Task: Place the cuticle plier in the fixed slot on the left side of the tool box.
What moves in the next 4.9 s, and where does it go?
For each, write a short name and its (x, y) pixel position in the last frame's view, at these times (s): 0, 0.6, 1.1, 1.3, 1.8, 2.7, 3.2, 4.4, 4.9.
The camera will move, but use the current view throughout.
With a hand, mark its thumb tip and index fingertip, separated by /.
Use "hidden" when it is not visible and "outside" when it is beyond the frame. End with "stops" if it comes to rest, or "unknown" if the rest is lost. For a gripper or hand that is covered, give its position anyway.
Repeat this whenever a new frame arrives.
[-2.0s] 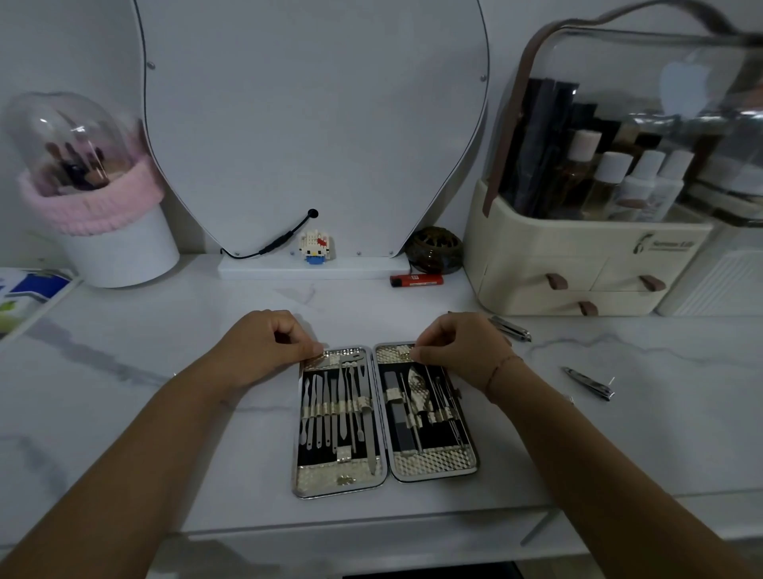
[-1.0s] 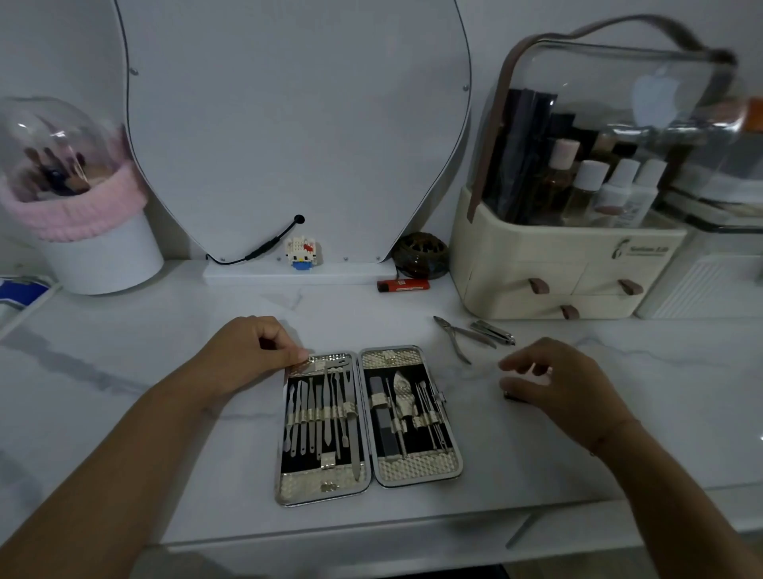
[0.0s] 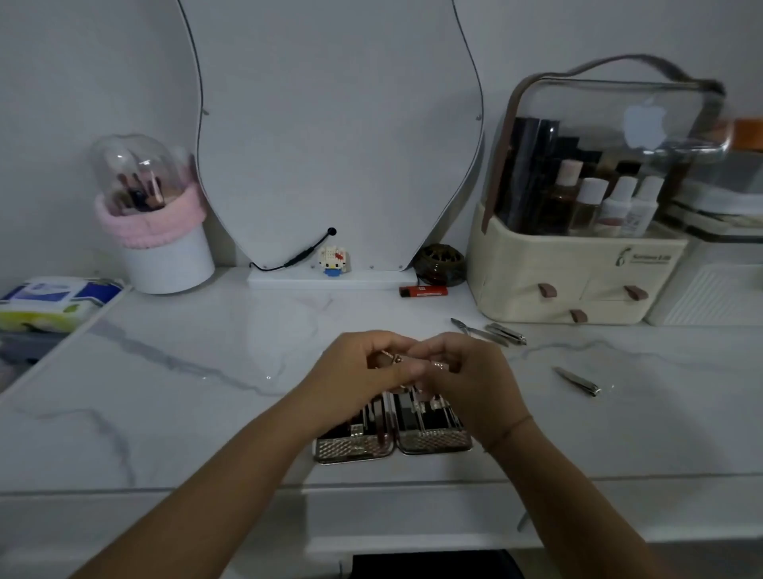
silver nail clipper: (414, 361) (372, 363) (361, 352) (360, 355) (371, 386) (340, 387) (306, 433) (329, 435) (355, 431)
left hand: (426, 365)/(428, 349) (362, 356)/(367, 360) (336, 333)/(345, 341) (344, 339)/(342, 348) (365, 407)/(382, 374) (322, 385)/(327, 365) (286, 423)/(289, 414) (316, 427)/(320, 415) (356, 435)/(359, 425)
right hand: (409, 365)/(408, 361) (384, 371)/(379, 368) (388, 360)/(386, 358) (385, 359)/(383, 358) (372, 384)/(366, 379) (374, 379)/(371, 376) (397, 388)/(393, 393) (397, 394)/(391, 394) (391, 407)/(388, 404)

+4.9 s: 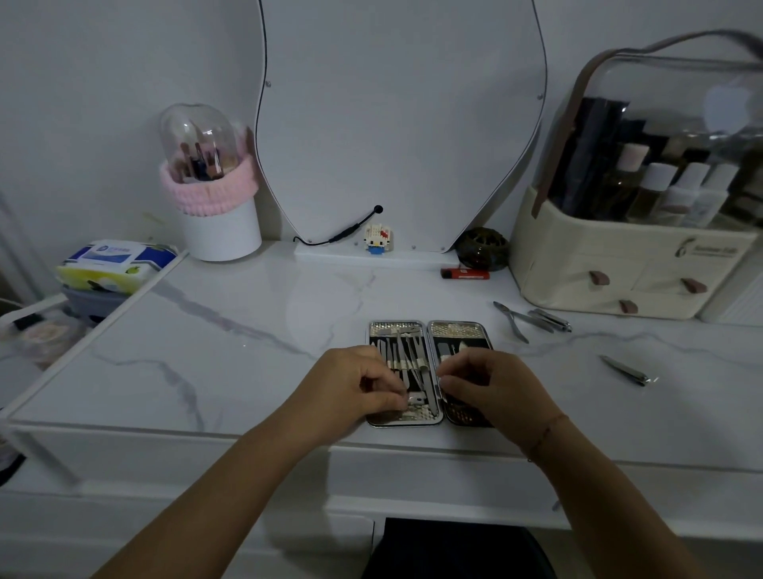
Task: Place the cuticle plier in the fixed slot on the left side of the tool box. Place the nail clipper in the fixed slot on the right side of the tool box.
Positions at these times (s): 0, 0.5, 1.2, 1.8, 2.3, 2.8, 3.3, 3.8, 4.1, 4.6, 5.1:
silver slanted nail clipper: (626, 370) (626, 370) (626, 370) (617, 374) (442, 375) (420, 371) (416, 365) (422, 365) (436, 396) (429, 410) (410, 410)
left hand: (407, 402)/(411, 393) (399, 400)/(399, 391) (398, 406)/(408, 388) (401, 372)/(405, 375) (433, 373)/(443, 372) (415, 367)/(424, 387) (405, 354)/(400, 382) (402, 367)/(411, 389) (401, 380)/(401, 376) (404, 428)/(408, 392) (402, 427)/(405, 388)
right hand: (440, 379)/(438, 376) (415, 403)/(413, 392) (449, 384)/(440, 379) (621, 373)/(624, 372) (444, 383)/(444, 373) (420, 367)/(420, 364) (441, 351)/(436, 361) (454, 351)/(440, 348) (471, 381)/(458, 384) (456, 396)/(446, 400) (428, 403)/(420, 401)

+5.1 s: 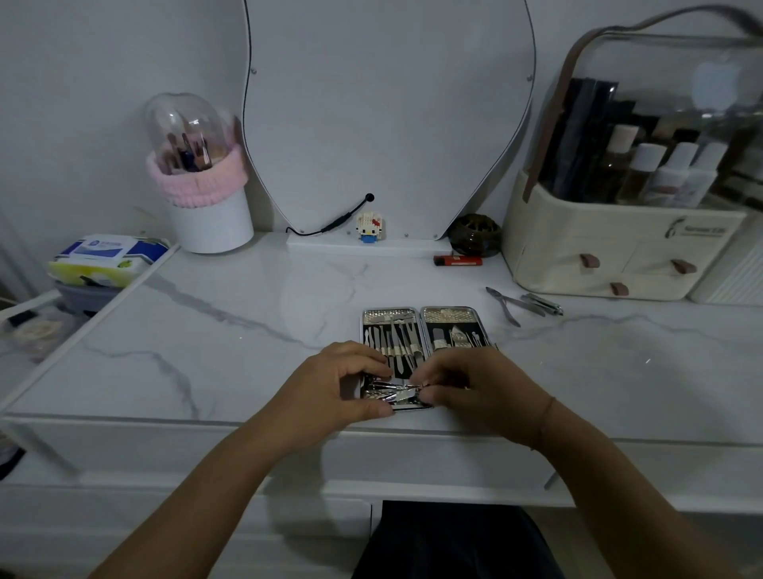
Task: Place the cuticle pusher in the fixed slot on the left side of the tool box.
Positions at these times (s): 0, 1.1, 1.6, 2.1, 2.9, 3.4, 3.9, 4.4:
silver nail clipper: (542, 303) (542, 303) (542, 303) (541, 300) (433, 266) (443, 269) (448, 269) (479, 295)
left hand: (394, 410)/(397, 373) (394, 410)/(394, 372) (404, 367)/(403, 347) (419, 283)/(420, 288) (426, 268)/(430, 265) (422, 270)/(427, 271) (424, 276)/(426, 275) (433, 303)/(436, 297)
right hand: (420, 387)/(411, 385) (401, 394)/(385, 386) (487, 321)/(482, 315) (552, 307)/(555, 302) (438, 270)/(440, 271) (458, 253)/(457, 264) (474, 250)/(460, 257) (498, 278)/(495, 286)

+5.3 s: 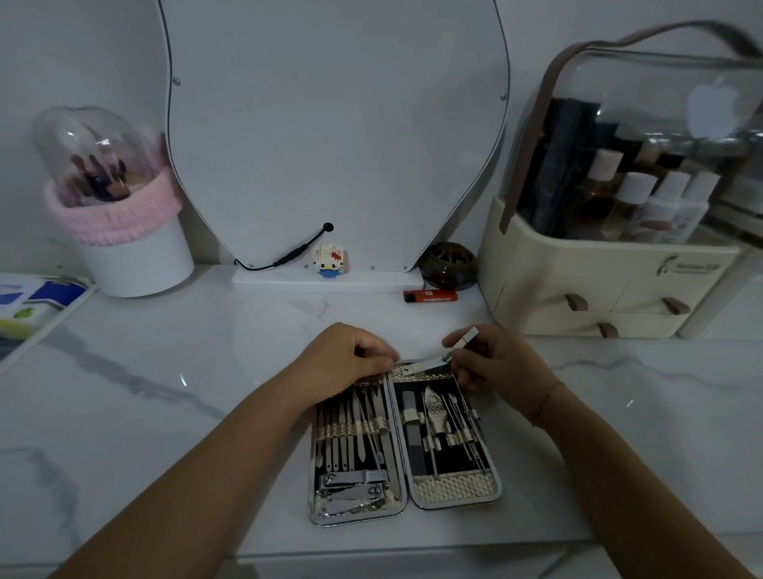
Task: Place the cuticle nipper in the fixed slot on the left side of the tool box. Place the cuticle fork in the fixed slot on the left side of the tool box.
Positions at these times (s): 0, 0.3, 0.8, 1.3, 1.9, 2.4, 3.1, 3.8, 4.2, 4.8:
silver nail clipper: (429, 363) (422, 369) stops
silver cuticle nipper: hidden hidden hidden (488, 351) (460, 342) (440, 344) (459, 358) (446, 366) (446, 387) (438, 394)
left hand: (395, 360)/(404, 356) (396, 360)/(406, 357) (394, 361)/(404, 356) (397, 363)/(404, 356) (412, 320)/(421, 323) (436, 338)/(438, 341) (448, 400)/(438, 385) (438, 384)/(432, 390) (444, 387)/(440, 385) (442, 386)/(439, 384)
right hand: (453, 350)/(444, 348) (440, 352)/(432, 350) (431, 365)/(425, 358) (511, 354)/(514, 347) (486, 333)/(483, 333) (469, 309)/(450, 323) (479, 322)/(476, 344) (465, 330)/(460, 355) (454, 342)/(444, 376) (441, 370)/(444, 369)

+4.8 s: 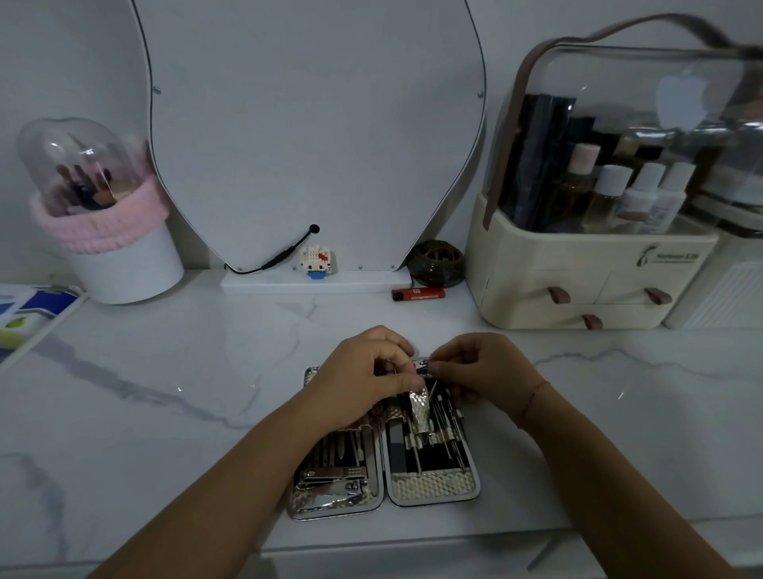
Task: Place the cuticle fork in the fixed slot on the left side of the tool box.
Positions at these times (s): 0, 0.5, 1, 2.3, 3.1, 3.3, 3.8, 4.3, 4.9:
gold manicure tool case: (381, 437) (381, 437) (381, 437) (381, 437) (381, 437) (372, 438) (385, 413) (385, 399) (386, 399)
silver cuticle nipper: (422, 389) (420, 414) (417, 415) (418, 418) (419, 413) (419, 413) hidden hidden hidden
left hand: (425, 381)/(421, 379) (429, 389)/(423, 386) (408, 341)/(413, 341) (396, 339)/(392, 359) (284, 404)/(299, 412) (284, 413)/(303, 409) (380, 373)/(393, 344) (358, 409)/(363, 367) (361, 413)/(362, 368)
right hand: (425, 366)/(429, 365) (426, 371)/(427, 375) (412, 387)/(416, 387) (410, 390)/(425, 391) (467, 421)/(458, 407) (459, 432)/(450, 422) (439, 432)/(417, 443) (408, 401)/(418, 350) (405, 404)/(412, 358)

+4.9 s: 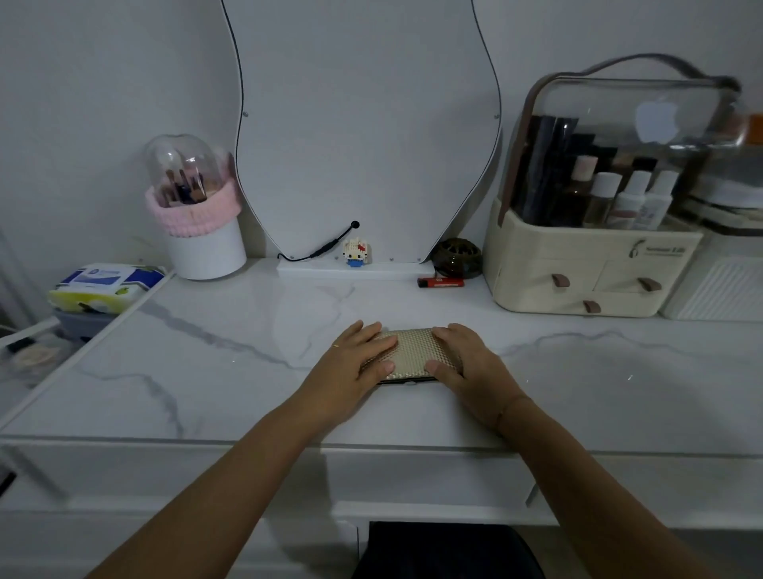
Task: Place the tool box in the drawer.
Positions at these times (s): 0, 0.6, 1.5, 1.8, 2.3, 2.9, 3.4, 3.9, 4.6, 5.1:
gold manicure tool case: (411, 355) (403, 358) (403, 358) (403, 358) (403, 358) (403, 358) (406, 356) (447, 359) outside outside
white vanity drawer: (668, 487) (668, 487) outside outside outside outside stops
left hand: (392, 362)/(393, 330) (542, 441)/(531, 387) (636, 487)/(630, 420) (736, 542)/(688, 483) outside outside (382, 350)/(358, 341) (436, 344)/(398, 324) outside outside
right hand: (427, 358)/(433, 325) (636, 429)/(648, 414) (733, 531)/(671, 515) outside outside outside (456, 377)/(473, 343) (478, 343)/(486, 347) outside outside

